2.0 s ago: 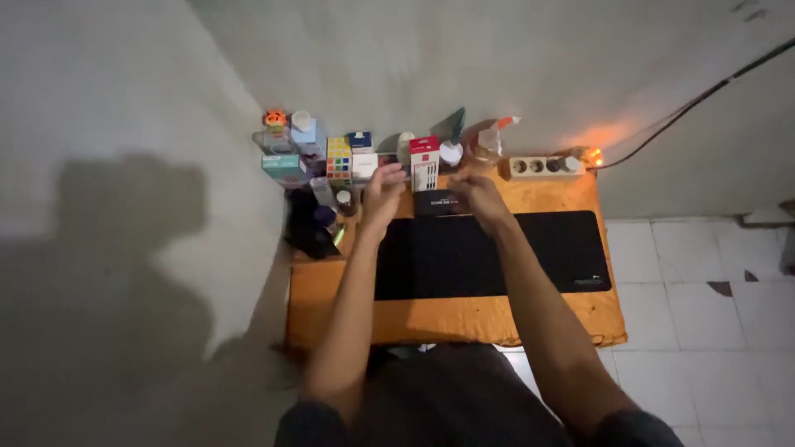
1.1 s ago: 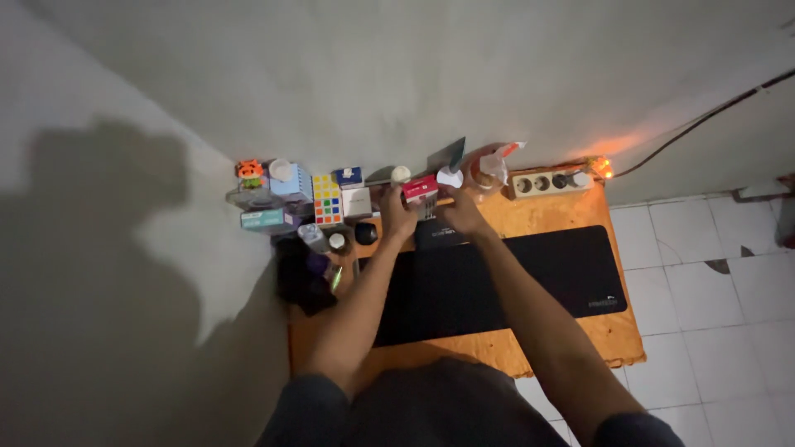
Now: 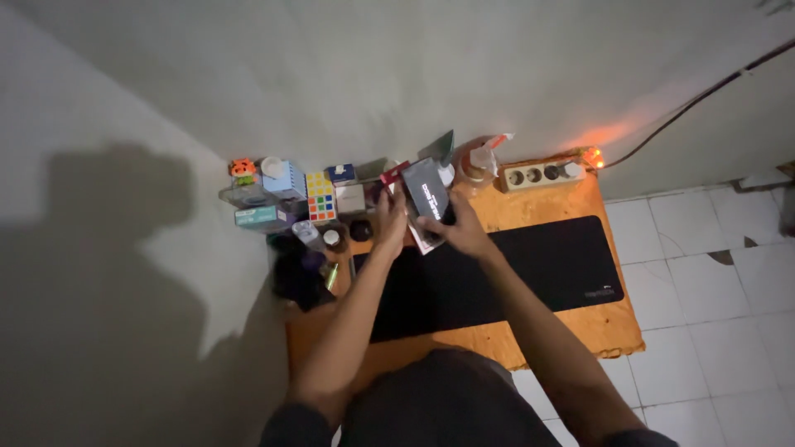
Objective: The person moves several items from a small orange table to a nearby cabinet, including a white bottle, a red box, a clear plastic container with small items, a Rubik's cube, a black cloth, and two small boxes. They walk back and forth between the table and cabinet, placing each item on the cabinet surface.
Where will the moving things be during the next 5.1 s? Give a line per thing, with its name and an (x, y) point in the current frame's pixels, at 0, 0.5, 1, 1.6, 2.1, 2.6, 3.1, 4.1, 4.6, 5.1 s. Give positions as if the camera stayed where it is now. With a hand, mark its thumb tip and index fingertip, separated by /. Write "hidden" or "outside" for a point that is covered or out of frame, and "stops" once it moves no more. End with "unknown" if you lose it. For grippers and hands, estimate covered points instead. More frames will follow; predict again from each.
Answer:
red and white pen box: (411, 214) (412, 226) (415, 220) (432, 228) (454, 273) (497, 350) outside outside outside outside
flat black box: (429, 195) (404, 207) (405, 198) (420, 217) (427, 383) outside outside outside outside outside
white plastic bottle: (405, 171) (405, 171) (464, 155) (445, 179) (448, 336) outside outside hidden hidden hidden
left hand: (400, 186)/(400, 185) (413, 200)/(401, 191) (407, 196)/(407, 191) (425, 189)/(398, 163) (434, 215)/(424, 179) (502, 276)/(498, 232) outside outside outside outside
right hand: (420, 222)/(433, 192) (420, 222)/(426, 200) (467, 168)/(473, 133) (449, 163)/(459, 139) (436, 234)/(454, 204) (499, 297)/(516, 274) outside outside outside outside

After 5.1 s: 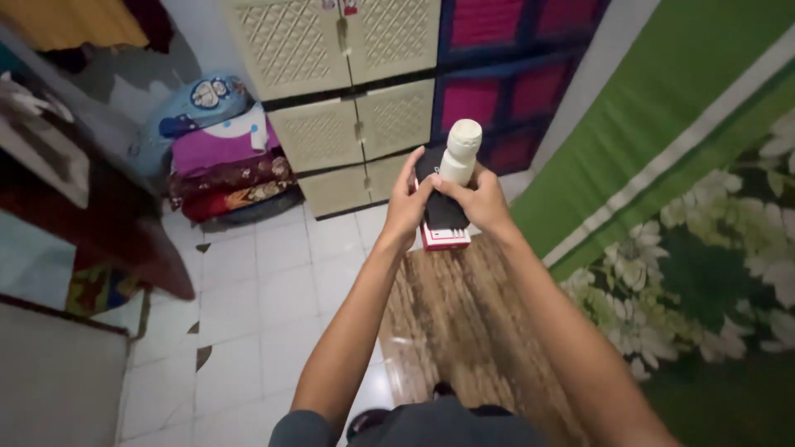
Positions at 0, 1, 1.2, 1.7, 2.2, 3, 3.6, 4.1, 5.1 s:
red and white pen box: (445, 228) outside outside outside outside outside outside outside outside
flat black box: (442, 199) outside outside outside outside outside outside outside outside
white plastic bottle: (460, 153) outside outside outside outside outside outside outside outside
left hand: (434, 175)/(422, 148) outside outside outside outside outside outside outside (264, 28)/(252, 10)
right hand: (437, 180)/(444, 162) outside outside outside outside outside outside outside (320, 10)/outside

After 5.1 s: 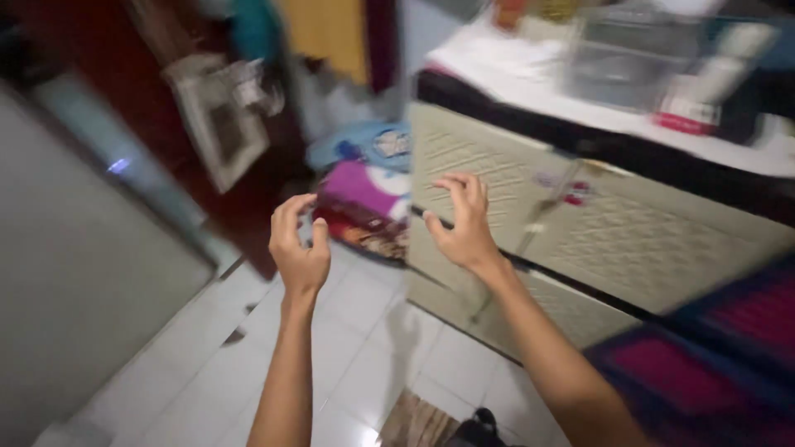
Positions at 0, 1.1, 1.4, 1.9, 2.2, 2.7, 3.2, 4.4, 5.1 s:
left hand: (319, 222)/(313, 198) outside outside unknown
right hand: (427, 218)/(436, 186) outside outside outside outside outside outside outside outside

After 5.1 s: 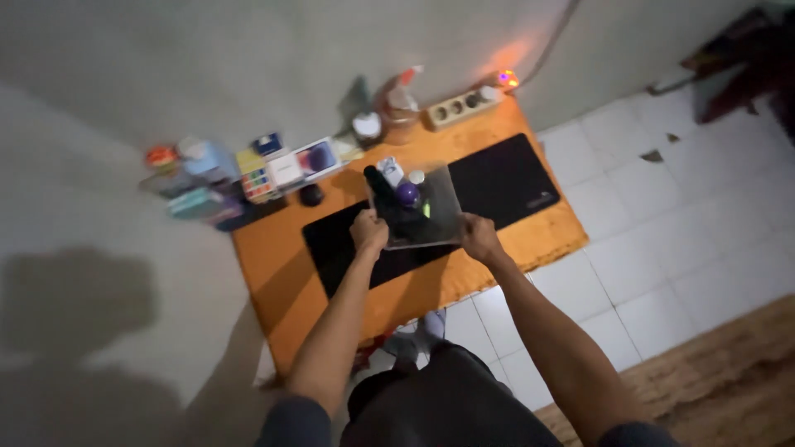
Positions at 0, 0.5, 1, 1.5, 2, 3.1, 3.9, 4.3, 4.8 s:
clear plastic container: (415, 207) (489, 236) (514, 222) (512, 220) (521, 207) stops
black cloth pouch: (404, 226) (404, 226) (404, 226) (477, 243) (503, 236) (417, 203) (408, 205) stops
purple-capped bottle: (407, 195) (407, 195) (407, 195) (407, 195) (407, 195) (521, 201) (510, 185) (447, 177) (426, 197)
dark green bottle: (376, 181) (376, 181) (376, 181) (376, 181) (376, 181) (376, 181) (376, 181) (376, 181) (475, 208)
left hand: (379, 221)/(376, 221) (432, 243)/(433, 234) (449, 230)/(444, 212) (456, 219)/(447, 205) (464, 222)/(469, 224) (421, 203)/(414, 181) (481, 208)/(478, 188) (467, 195)/(456, 187) (447, 210)/(435, 200)
right hand: (461, 222)/(453, 218) (514, 261)/(512, 252) (506, 239)/(516, 229) (495, 239)/(503, 235) (511, 251)/(509, 248) (524, 204)/(537, 193) (504, 187)/(502, 191) (489, 184)/(487, 173) (475, 215)/(482, 193)

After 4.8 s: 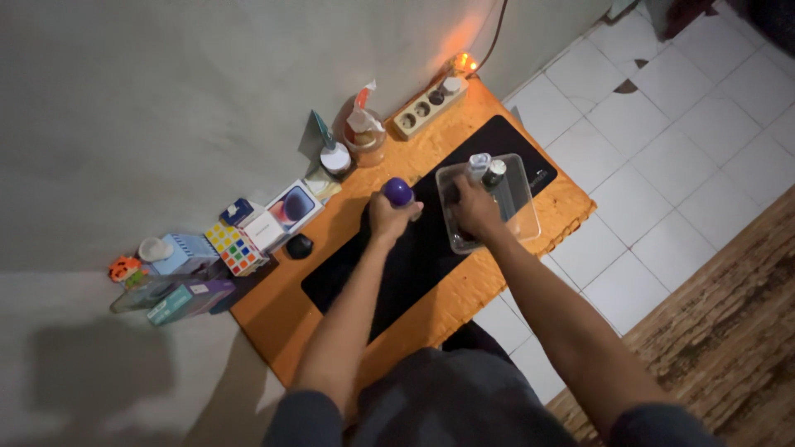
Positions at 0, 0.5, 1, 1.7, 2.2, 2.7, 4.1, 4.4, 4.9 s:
purple-capped bottle: (397, 194) (395, 196) (382, 178) (357, 142) stops
dark green bottle: (452, 194) (429, 181) hidden hidden (382, 168) stops
clear and white tube: (478, 165) (478, 165) (478, 165) (489, 178) (412, 140) (393, 156) (363, 110) stops
small dark bottle with white cap: (496, 171) (496, 171) (496, 171) (493, 191) (491, 196) (477, 168) (384, 122) stops
black wristwatch: (473, 221) (473, 221) (473, 221) (473, 221) (473, 221) (473, 221) (444, 196) (451, 172) (443, 183)
left hand: (422, 203)/(407, 195) (407, 204)/(395, 185) (434, 188)/(407, 154) (474, 195)/(474, 177) (411, 148)/(398, 131) (396, 165)/(386, 149) (428, 191)/(434, 177) (444, 176)/(440, 166) (442, 188)/(444, 179)
right hand: (452, 203)/(455, 178) (426, 188)/(430, 172) (440, 211)/(447, 195) (481, 197)/(483, 184) (484, 204)/(495, 189) (461, 183)/(474, 166) (464, 195)/(465, 188) (470, 183)/(475, 174) (466, 191)/(468, 176)

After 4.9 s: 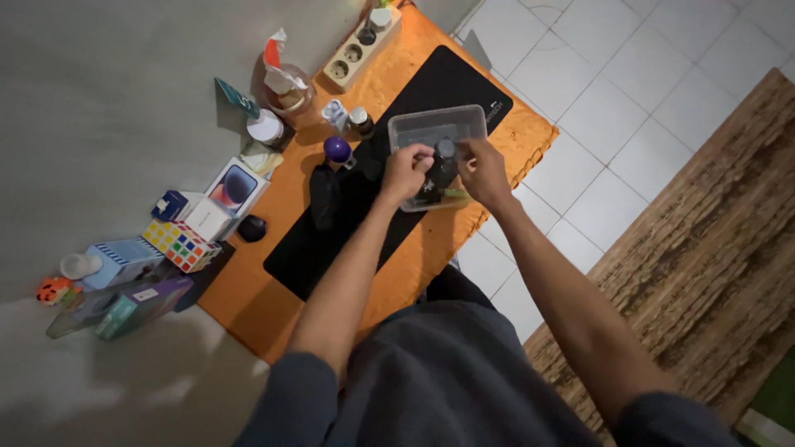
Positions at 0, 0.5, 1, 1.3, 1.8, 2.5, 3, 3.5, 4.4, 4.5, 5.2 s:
clear plastic container: (439, 158) (439, 158) (447, 156) (449, 167) (496, 188) (789, 271) outside outside outside outside outside
black wristwatch: (441, 171) (431, 153) (444, 158) (487, 194) stops
left hand: (433, 162)/(433, 152) (402, 167)/(412, 148) (406, 171)/(391, 142) (413, 190)/(399, 177) (436, 183)/(426, 171) (625, 196)/(604, 155) outside outside outside outside outside
right hand: (460, 161)/(459, 145) (432, 182)/(434, 168) (440, 182)/(447, 157) (486, 177)/(506, 158) (534, 177)/(526, 172) (790, 248)/(723, 228) outside outside outside outside outside

